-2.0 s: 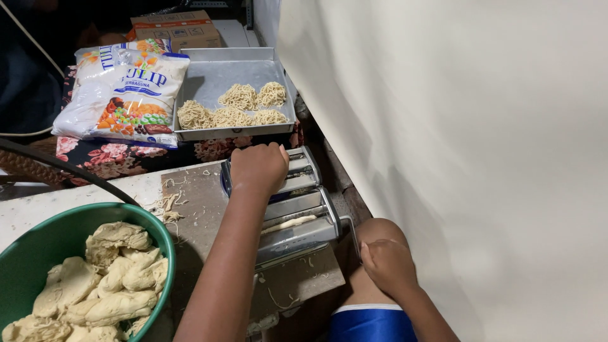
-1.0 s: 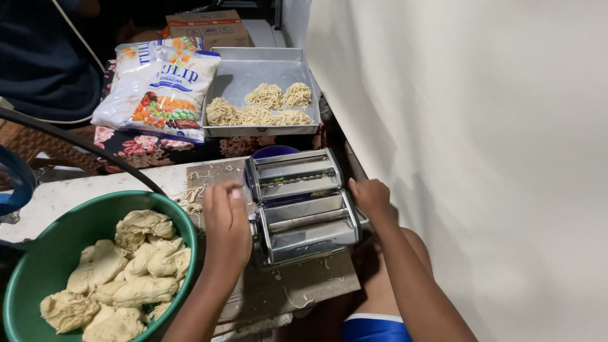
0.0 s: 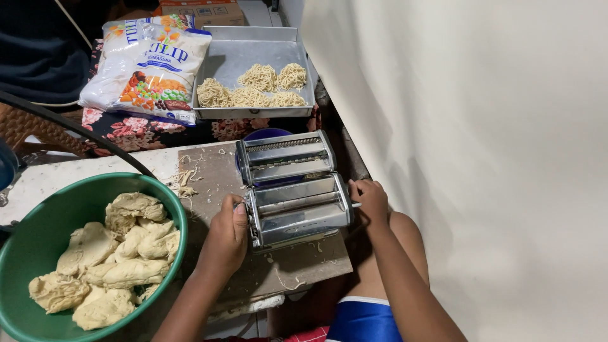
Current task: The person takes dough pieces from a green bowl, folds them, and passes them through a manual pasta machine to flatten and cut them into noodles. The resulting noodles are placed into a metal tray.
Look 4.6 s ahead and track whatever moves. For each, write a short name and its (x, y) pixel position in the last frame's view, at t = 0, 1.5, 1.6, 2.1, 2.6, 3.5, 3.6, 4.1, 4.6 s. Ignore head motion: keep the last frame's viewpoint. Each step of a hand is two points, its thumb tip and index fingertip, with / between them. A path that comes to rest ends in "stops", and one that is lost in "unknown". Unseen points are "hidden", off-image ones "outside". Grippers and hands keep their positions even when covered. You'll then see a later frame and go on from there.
flattened dough sheet: hidden (310, 176) (298, 157) (291, 171) (293, 174) (300, 173) (301, 173) (314, 179) (316, 174)
pasta machine crank handle: (356, 205) (357, 211) (357, 211) hidden hidden (358, 201) (357, 201) (371, 232) (391, 208)
left hand: (237, 207)/(246, 208) (290, 179)/(274, 159) (285, 168)/(262, 143) (279, 197)/(262, 168) (278, 205)/(264, 176) (289, 210)/(279, 161) (290, 209)/(284, 160) (319, 161)/(300, 127) (324, 174)/(298, 148)
right hand: (350, 181)/(358, 198) (339, 161)/(344, 151) (318, 161)/(326, 135) (322, 196)/(320, 178) (324, 193)/(320, 183) (363, 183)/(357, 181) (365, 206)/(355, 195) (376, 244)/(382, 257) (424, 186)/(430, 214)

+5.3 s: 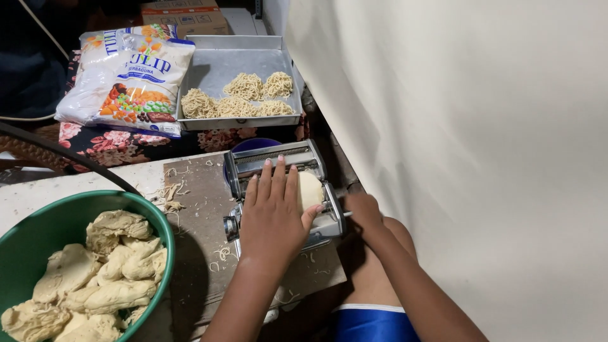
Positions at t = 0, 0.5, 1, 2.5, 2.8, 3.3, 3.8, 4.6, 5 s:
flattened dough sheet: (308, 191) (308, 200) (310, 201) (291, 254) (291, 254) (291, 254) (288, 253) (323, 275) (282, 199)
pasta machine crank handle: (349, 214) (375, 240) (366, 180) (351, 180) (347, 211) (348, 226) (353, 222) stops
left hand: (324, 207)/(293, 171) (321, 220)/(294, 178) (321, 237)/(295, 190) (219, 216)/(233, 223) (218, 221)/(232, 218) (214, 227)/(214, 220) (246, 262)/(250, 254) (316, 255)/(308, 216) (280, 211)/(257, 160)
right hand: (351, 211)/(353, 213) (389, 243)/(406, 273) (373, 131)/(386, 154) (340, 137)/(356, 147) (346, 208)/(350, 215) (353, 241)/(351, 235) (308, 252)/(325, 255) (317, 238)/(313, 232) (294, 168)/(291, 167)

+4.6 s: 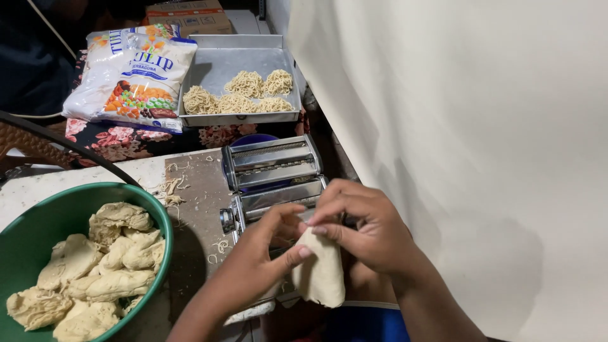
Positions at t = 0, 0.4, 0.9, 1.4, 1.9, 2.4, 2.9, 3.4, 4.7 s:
flattened dough sheet: (319, 268) (280, 193) (278, 183) (283, 181) (285, 184) (289, 185) (296, 185) (295, 187) (285, 185)
pasta machine crank handle: (352, 219) (352, 219) (352, 219) (352, 219) (352, 219) (348, 209) (363, 234) (370, 232) (370, 232)
left hand: (313, 249)/(306, 212) (279, 206)/(257, 156) (253, 169)/(249, 148) (253, 170)/(242, 142) (257, 202)/(254, 140) (270, 225)/(266, 161) (285, 196)/(274, 157) (271, 173)/(271, 166) (260, 224)/(259, 160)
right hand: (313, 230)/(309, 224) (291, 163)/(288, 162) (299, 181)/(295, 146) (310, 180)/(308, 158) (311, 180)/(313, 163) (357, 185)/(343, 194) (381, 239)/(383, 260) (409, 234)/(401, 260) (407, 234)/(406, 264)

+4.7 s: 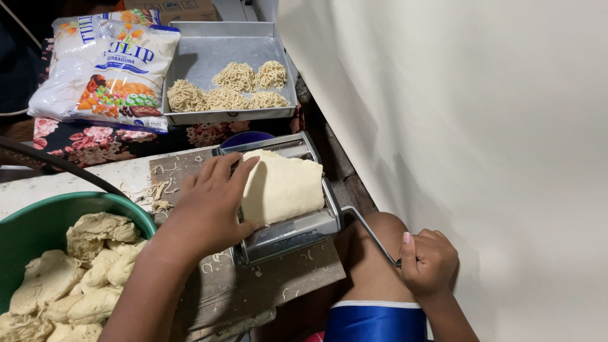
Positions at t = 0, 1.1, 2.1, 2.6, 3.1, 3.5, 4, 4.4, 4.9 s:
flattened dough sheet: (282, 188) (282, 189) (285, 195) (288, 199) (308, 200) (310, 204) (308, 208) (306, 250) (288, 253)
pasta machine crank handle: (373, 235) (381, 221) (343, 182) (349, 210) (377, 237) (375, 183) (348, 203) (373, 234) (344, 179)
left hand: (256, 231)/(253, 161) (243, 160)/(241, 168) (250, 172)/(240, 171) (265, 183)/(248, 167) (307, 201)/(287, 161) (315, 212)/(290, 171) (307, 246)/(295, 192) (269, 237)/(295, 215) (264, 272)/(237, 260)
right hand: (412, 236)/(411, 266) (442, 208)/(423, 237) (340, 139)/(348, 161) (350, 207)/(361, 226) (429, 237)/(412, 260) (419, 129)/(401, 157) (333, 168)/(348, 191) (413, 238)/(407, 264) (342, 122)/(351, 151)

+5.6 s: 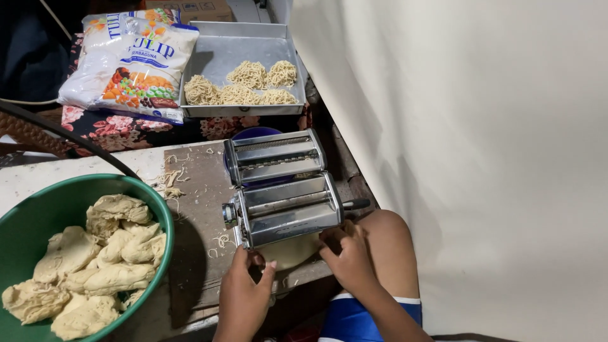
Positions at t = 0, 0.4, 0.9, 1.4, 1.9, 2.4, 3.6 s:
flattened dough sheet: (290, 251) (305, 282) (335, 234) (290, 179) (290, 176) stops
left hand: (274, 262)/(263, 262) (292, 294)/(285, 286) (276, 270)/(278, 263) (271, 178)/(272, 172) (259, 173)/(263, 166) (257, 186)/(250, 156) (282, 209)/(255, 150)
right hand: (316, 244)/(321, 241) (328, 262)/(331, 263) (337, 214)/(327, 220) (301, 144)/(292, 129) (318, 174)/(317, 152) (317, 164)/(320, 149) (296, 195)/(311, 139)

